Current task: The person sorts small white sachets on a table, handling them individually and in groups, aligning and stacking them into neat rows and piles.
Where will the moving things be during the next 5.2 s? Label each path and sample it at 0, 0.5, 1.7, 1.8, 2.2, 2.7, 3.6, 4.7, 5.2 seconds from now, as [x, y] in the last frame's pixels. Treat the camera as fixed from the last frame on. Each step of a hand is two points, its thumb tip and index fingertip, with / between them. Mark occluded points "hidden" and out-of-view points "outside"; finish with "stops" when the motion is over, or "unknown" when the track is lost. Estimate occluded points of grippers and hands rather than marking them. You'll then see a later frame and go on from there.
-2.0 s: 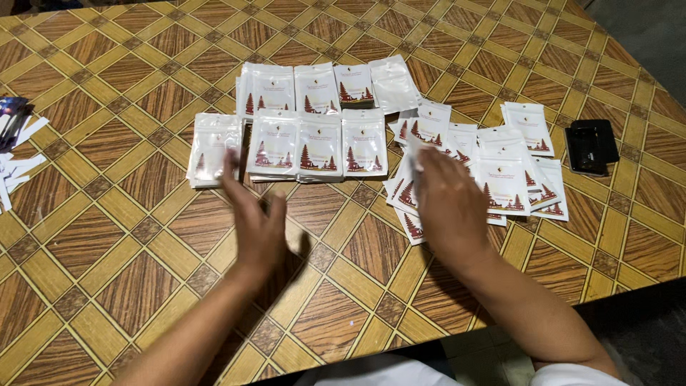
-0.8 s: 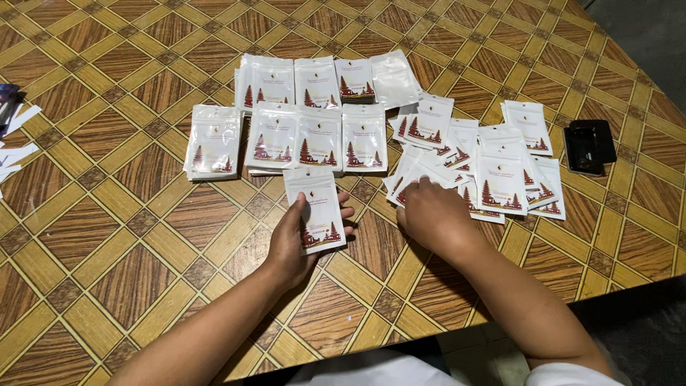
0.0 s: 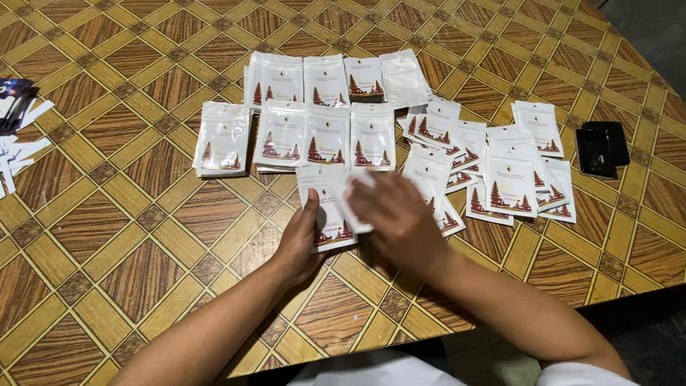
white sachet with red print: [356, 202] [341, 218] hidden hidden hidden hidden hidden hidden hidden
white sachet with red print: [426, 177] [426, 177] [339, 213] [339, 215] [336, 216] [334, 213] hidden hidden hidden
white sachet with red print: [438, 122] [438, 122] [438, 122] [438, 122] [434, 124] [413, 128] [338, 207] hidden hidden
white sachet with red print: hidden hidden hidden hidden hidden hidden [421, 132] [344, 191] [330, 207]
left hand: [313, 192]/[343, 200] [320, 199]/[328, 201] [322, 202]/[331, 203] [331, 200]/[344, 196] [327, 200]/[336, 197] [323, 201]/[336, 199] [323, 202]/[326, 205] [315, 201]/[333, 201] [321, 209]/[325, 203]
right hand: [356, 215]/[346, 199] [373, 216]/[394, 158] [352, 225]/[348, 209] [386, 173]/[389, 148] [413, 159]/[422, 134] [423, 155]/[416, 144] [411, 156]/[425, 135] [350, 207]/[360, 211] [346, 241]/[357, 228]

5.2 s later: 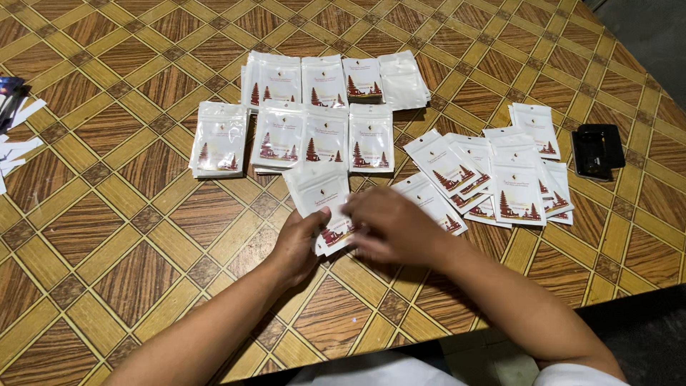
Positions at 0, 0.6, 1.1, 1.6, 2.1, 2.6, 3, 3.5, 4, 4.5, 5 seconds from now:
white sachet with red print: [441, 162] [441, 158] [350, 191] [333, 213] [335, 216] [334, 217] hidden hidden hidden hidden hidden
white sachet with red print: hidden hidden [456, 174] [456, 174] [456, 174] [456, 169] [337, 202] [346, 218] [339, 220] hidden hidden
white sachet with red print: hidden hidden hidden hidden hidden hidden [469, 166] [469, 166] [445, 153] [339, 202] [342, 210]
left hand: [320, 211]/[324, 205] [325, 207]/[327, 200] [322, 207]/[328, 204] [326, 209]/[329, 206] [328, 209]/[335, 200] [327, 210]/[331, 202] [312, 206]/[327, 201] [334, 209]/[333, 210] [329, 209]/[329, 210] [315, 191]/[331, 203] [325, 201]/[330, 204]
right hand: [346, 244]/[357, 230] [432, 178]/[462, 157] [347, 224]/[369, 191] [346, 227]/[344, 200] [437, 181]/[465, 156] [465, 154]/[467, 145] [336, 239]/[329, 206] [426, 177]/[452, 144] [454, 154]/[454, 150] [326, 252]/[322, 236] [392, 181]/[400, 148]

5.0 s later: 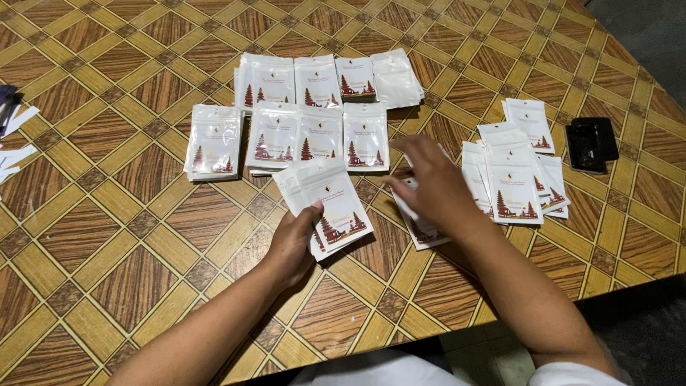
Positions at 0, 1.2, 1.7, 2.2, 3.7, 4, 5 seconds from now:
stack of white sachets: [326, 208] [322, 207] [327, 208] [331, 206] [345, 202] [350, 210] [346, 199]
white sachet with red print: hidden [335, 200] [342, 215] [343, 216] hidden hidden hidden
left hand: [320, 201]/[326, 204] [314, 206]/[324, 205] [324, 203]/[328, 203] [330, 202]/[329, 199] [345, 237]/[324, 192] [339, 240]/[331, 200] [314, 212]/[307, 185]
right hand: [387, 179]/[394, 146] [341, 223]/[348, 225] [400, 186]/[413, 156] [406, 213]/[415, 172] [353, 235]/[350, 207] [360, 235]/[345, 206] [367, 199]/[371, 174]

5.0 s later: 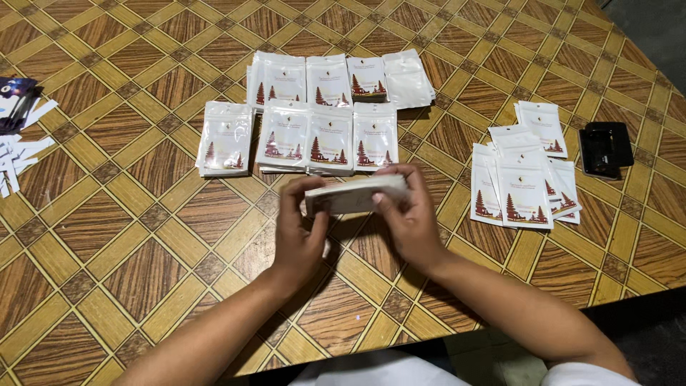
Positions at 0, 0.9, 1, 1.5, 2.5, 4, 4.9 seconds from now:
stack of white sachets: [356, 197] [345, 209] [345, 205] [355, 200] [346, 199] [421, 143] [420, 139]
left hand: [323, 209]/[317, 182] [335, 219]/[340, 200] [338, 218]/[319, 177] [345, 219]/[338, 195] [330, 210]/[317, 185] [326, 213]/[302, 170] [324, 212]/[300, 169]
right hand: [377, 198]/[381, 173] [370, 215]/[356, 189] [371, 217]/[353, 195] [364, 213]/[359, 205] [371, 213]/[369, 182] [427, 153]/[450, 137] [439, 179]/[432, 152]

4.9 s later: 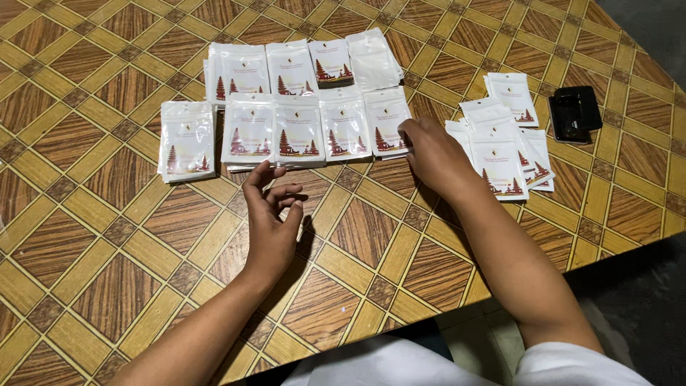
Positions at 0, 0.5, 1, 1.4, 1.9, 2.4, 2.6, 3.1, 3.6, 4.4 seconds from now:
stack of white sachets: [499, 164] [499, 164] [494, 161] [494, 153] [339, 209] [321, 199] [320, 198] [323, 199] [324, 201] [314, 203]
white sachet with red print: hidden hidden hidden hidden [490, 137] [483, 139] [482, 124] [324, 189] [325, 194] hidden
white sachet with red print: hidden hidden hidden hidden hidden hidden hidden [475, 156] [473, 157] [346, 194]
white sachet with red print: [512, 99] [512, 99] [528, 107] stops
left hand: [297, 207]/[266, 164] [296, 206]/[265, 165] [297, 207]/[267, 166] [294, 200]/[284, 172] [346, 216]/[360, 206] [326, 206]/[340, 193] [325, 205]/[339, 192] [331, 203]/[338, 200] [328, 205]/[343, 197] [316, 201]/[334, 209]
right hand: [413, 160]/[403, 133] [468, 141]/[529, 99] [483, 142]/[508, 116] [503, 118]/[507, 93] [356, 181]/[357, 153] [497, 141]/[508, 131] [487, 131]/[498, 126] [333, 203]/[350, 198] [460, 152]/[489, 121] [353, 180]/[362, 170]

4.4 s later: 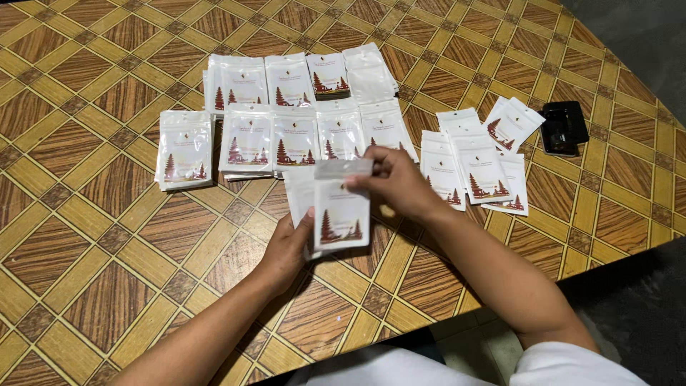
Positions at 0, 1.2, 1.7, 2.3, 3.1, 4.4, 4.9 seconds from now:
stack of white sachets: [311, 212] [343, 220] [313, 203] [321, 204] [314, 205] [312, 201] [319, 203]
white sachet with red print: [343, 204] [346, 220] [320, 204] [320, 202] hidden hidden hidden
white sachet with red print: [482, 169] [477, 173] [471, 162] [429, 145] [314, 208] hidden hidden
left hand: [313, 211]/[331, 218] [336, 249]/[341, 240] [322, 222]/[320, 207] [321, 222]/[332, 204] [320, 219]/[323, 215] [324, 226]/[327, 216] [331, 227]/[309, 189]
right hand: [350, 190]/[359, 180] [466, 166]/[492, 142] [493, 139]/[499, 135] [453, 120]/[462, 115] [433, 153]/[473, 129] [336, 215]/[341, 197] [337, 226]/[328, 186]

